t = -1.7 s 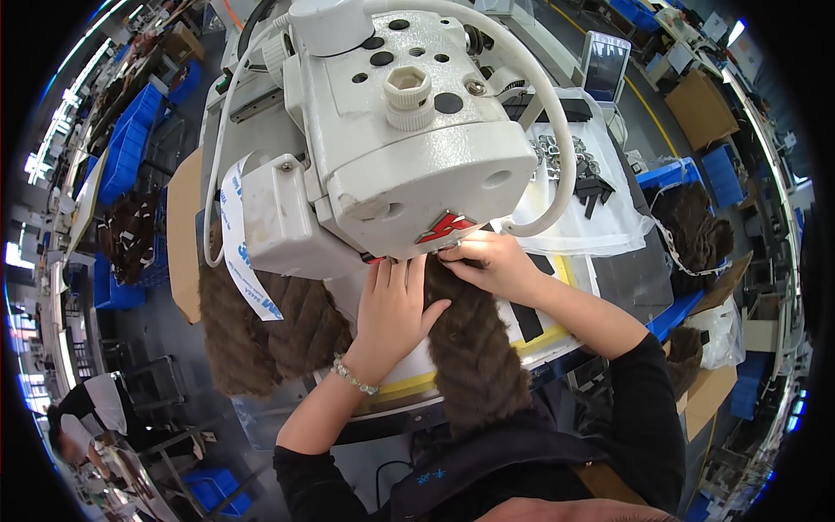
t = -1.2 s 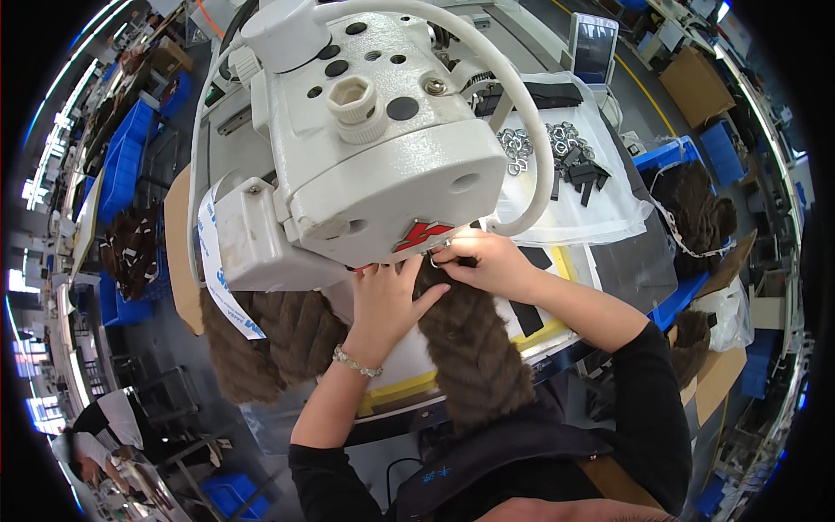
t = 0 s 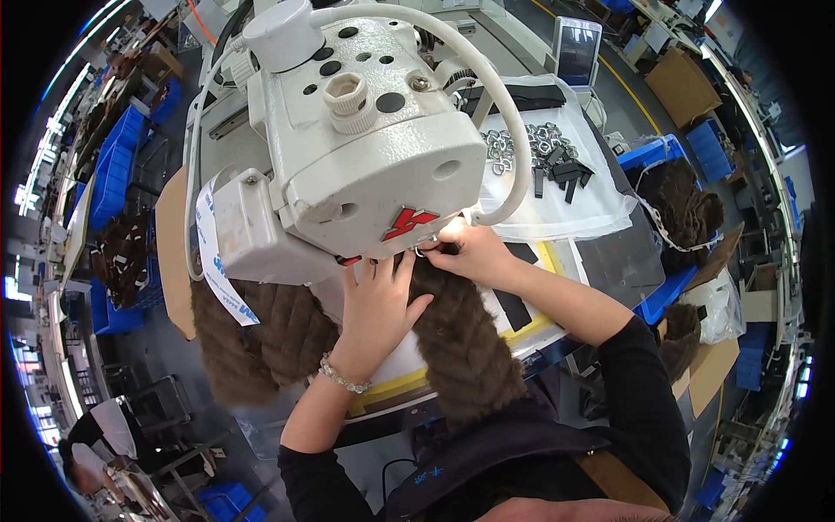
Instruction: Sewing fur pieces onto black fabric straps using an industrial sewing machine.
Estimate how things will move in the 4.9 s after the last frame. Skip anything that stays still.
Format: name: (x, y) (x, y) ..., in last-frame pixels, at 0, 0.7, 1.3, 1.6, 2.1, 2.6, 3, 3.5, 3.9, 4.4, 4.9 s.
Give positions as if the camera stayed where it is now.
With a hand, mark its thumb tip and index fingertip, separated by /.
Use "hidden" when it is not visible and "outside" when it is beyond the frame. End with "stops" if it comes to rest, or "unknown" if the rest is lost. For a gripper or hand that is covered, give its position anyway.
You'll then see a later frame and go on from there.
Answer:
left hand: (424, 298)/(408, 253) (426, 287)/(409, 250) (427, 284)/(410, 248) (426, 284)/(413, 244) (426, 277)/(412, 244) (423, 279)/(411, 259) (419, 283)/(414, 249) (418, 280)/(413, 248) (415, 283)/(411, 248) (412, 293)/(397, 255) (410, 291)/(395, 244)
right hand: (432, 256)/(426, 246) (432, 264)/(424, 253) (438, 265)/(426, 256) (433, 255)/(429, 246) (429, 248)/(430, 239) (426, 251)/(429, 241) (447, 282)/(427, 254) (448, 292)/(426, 250) (445, 290)/(426, 248) (445, 286)/(427, 248) (440, 283)/(423, 245)

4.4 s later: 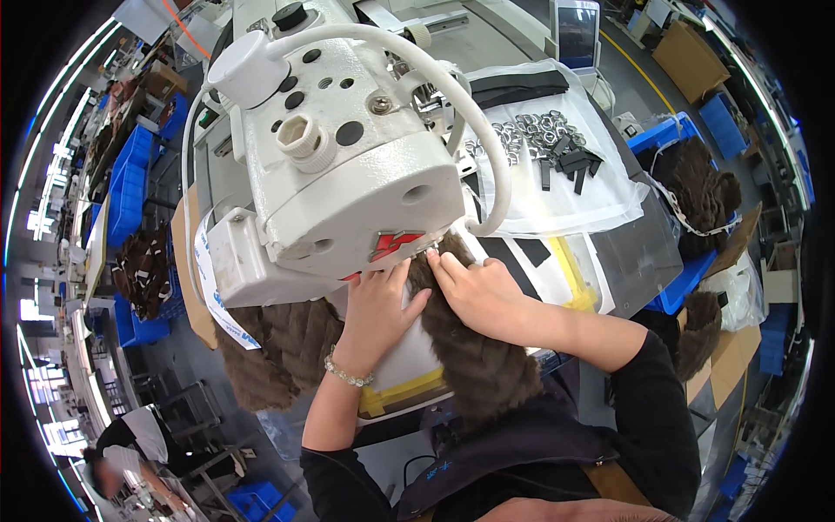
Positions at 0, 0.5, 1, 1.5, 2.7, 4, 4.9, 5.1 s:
brown fur piece: (475, 350) (472, 347) (469, 346) (465, 343) (475, 354) (481, 378) (477, 384) (477, 385)
metal ring with black tab: hidden hidden hidden (426, 253) (445, 311) (471, 348) (471, 355) (473, 361)
black fabric strap: hidden hidden hidden hidden (438, 268) (447, 293) (451, 299) (447, 302)
left hand: (425, 294)/(407, 257) (422, 293)/(405, 248) (416, 303)/(397, 258) (414, 305)/(399, 263) (441, 348)/(427, 312) (480, 370)/(423, 303) (480, 372)/(420, 304) (483, 379)/(423, 309)
right hand: (456, 286)/(436, 249) (452, 283)/(433, 246) (449, 289)/(430, 251) (460, 303)/(435, 260) (506, 371)/(480, 334) (475, 321)/(470, 299) (479, 340)/(488, 300) (481, 338)/(489, 306)

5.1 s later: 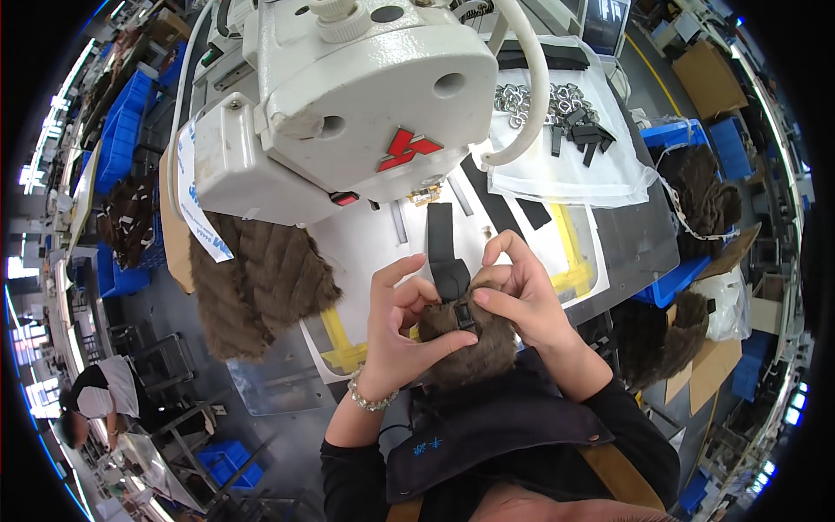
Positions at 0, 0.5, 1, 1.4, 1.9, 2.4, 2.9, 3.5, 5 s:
brown fur piece: (467, 345) (470, 338) (471, 347) (484, 348) (488, 350) (501, 364) (526, 357) (553, 357) (696, 342)
metal ring with black tab: (465, 317) (466, 317) (466, 334) (474, 338) (477, 339) (486, 349) (496, 339) hidden hidden
black fabric strap: (444, 251) (441, 252) (444, 261) (456, 261) (458, 265) (467, 288) (485, 292) (510, 301) hidden
left hand: (473, 339)/(417, 255) (473, 341)/(418, 256) (456, 318)/(421, 235) (469, 323)/(450, 232) (473, 325)/(455, 233) (481, 338)/(467, 245) (486, 322)/(474, 242) (497, 301)/(442, 206) (512, 274)/(533, 257)
right hand: (476, 293)/(488, 260) (476, 288)/(485, 260) (471, 299)/(489, 265) (476, 305)/(492, 270) (483, 307)/(501, 274) (491, 313)/(512, 281) (502, 343)/(515, 331) (531, 352)/(541, 334) (599, 255)/(609, 231)

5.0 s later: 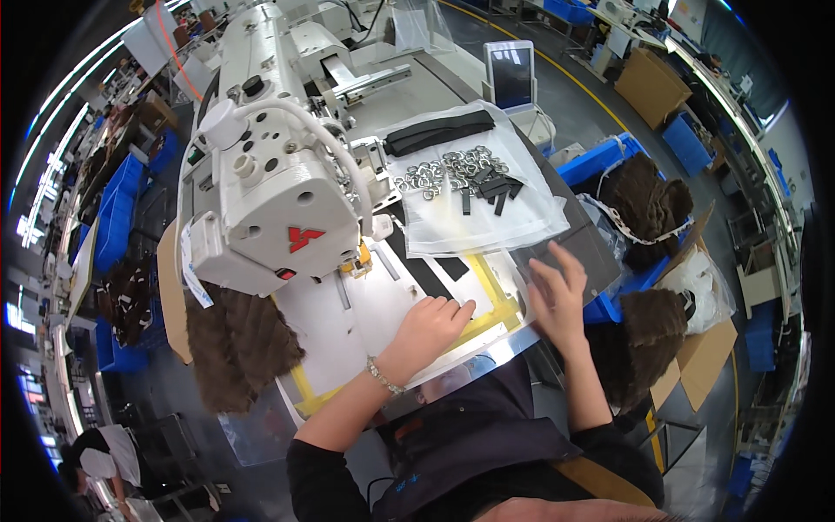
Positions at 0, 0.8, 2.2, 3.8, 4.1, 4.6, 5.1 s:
black fabric strap: (421, 271) (422, 275) (430, 279) (375, 282) (375, 278) (367, 275) (365, 270)
left hand: (450, 322)/(466, 305) (436, 333)/(414, 276) (464, 391)/(478, 370) (383, 306)/(383, 289) (411, 327)/(404, 297) (406, 324)/(394, 284) (406, 320)/(388, 279)
right hand: (532, 290)/(533, 265) (461, 303)/(461, 295) (464, 316)/(468, 307) (415, 281)/(395, 272) stops

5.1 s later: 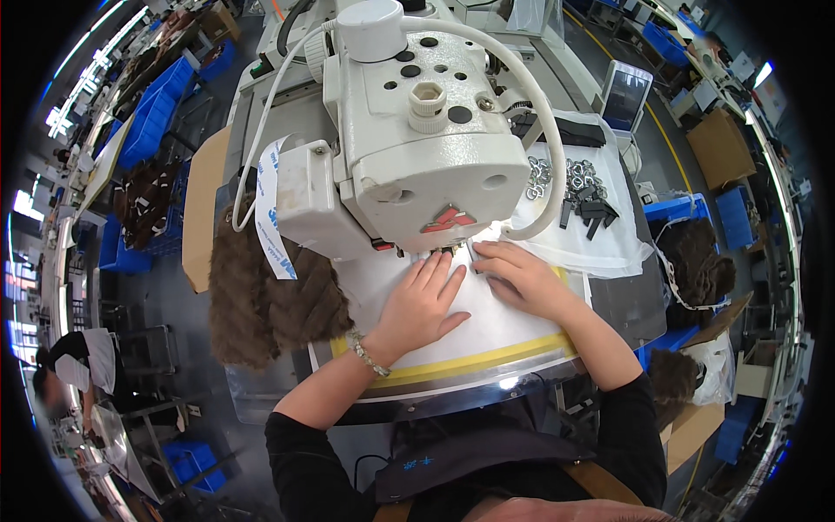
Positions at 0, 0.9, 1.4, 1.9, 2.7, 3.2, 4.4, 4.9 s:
brown fur piece: (308, 295) (308, 295) (308, 295) (308, 295) (302, 275) (291, 268) (444, 396) (460, 388)
left hand: (465, 315)/(461, 268) (465, 315)/(466, 269) (465, 315)/(467, 269) (465, 315)/(468, 270) (322, 334)/(302, 286) (314, 312)/(302, 303) (431, 393)/(434, 363) (437, 320)/(447, 309)

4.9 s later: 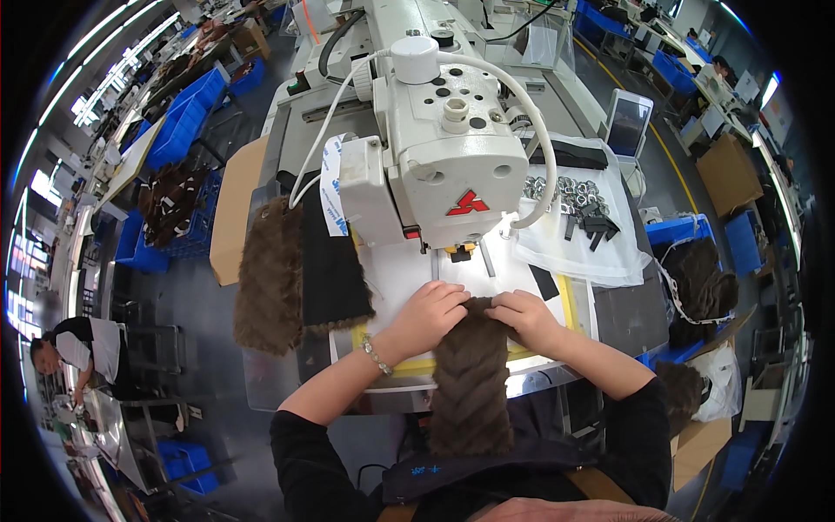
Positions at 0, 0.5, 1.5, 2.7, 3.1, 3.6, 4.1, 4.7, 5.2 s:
brown fur piece: (471, 376) (476, 375) (474, 375) (478, 368) (478, 344) stops
left hand: (451, 320)/(461, 310) (468, 342)/(468, 331) (462, 343)/(464, 330) (459, 329)/(471, 306) (447, 292)/(459, 273) (444, 284)/(453, 268) (441, 283)/(449, 270) stops
right hand: (504, 324)/(489, 313) (494, 339)/(491, 325) (490, 348)/(490, 337) (495, 330)/(491, 319) (481, 295)/(477, 285) (482, 285)/(484, 279) stops

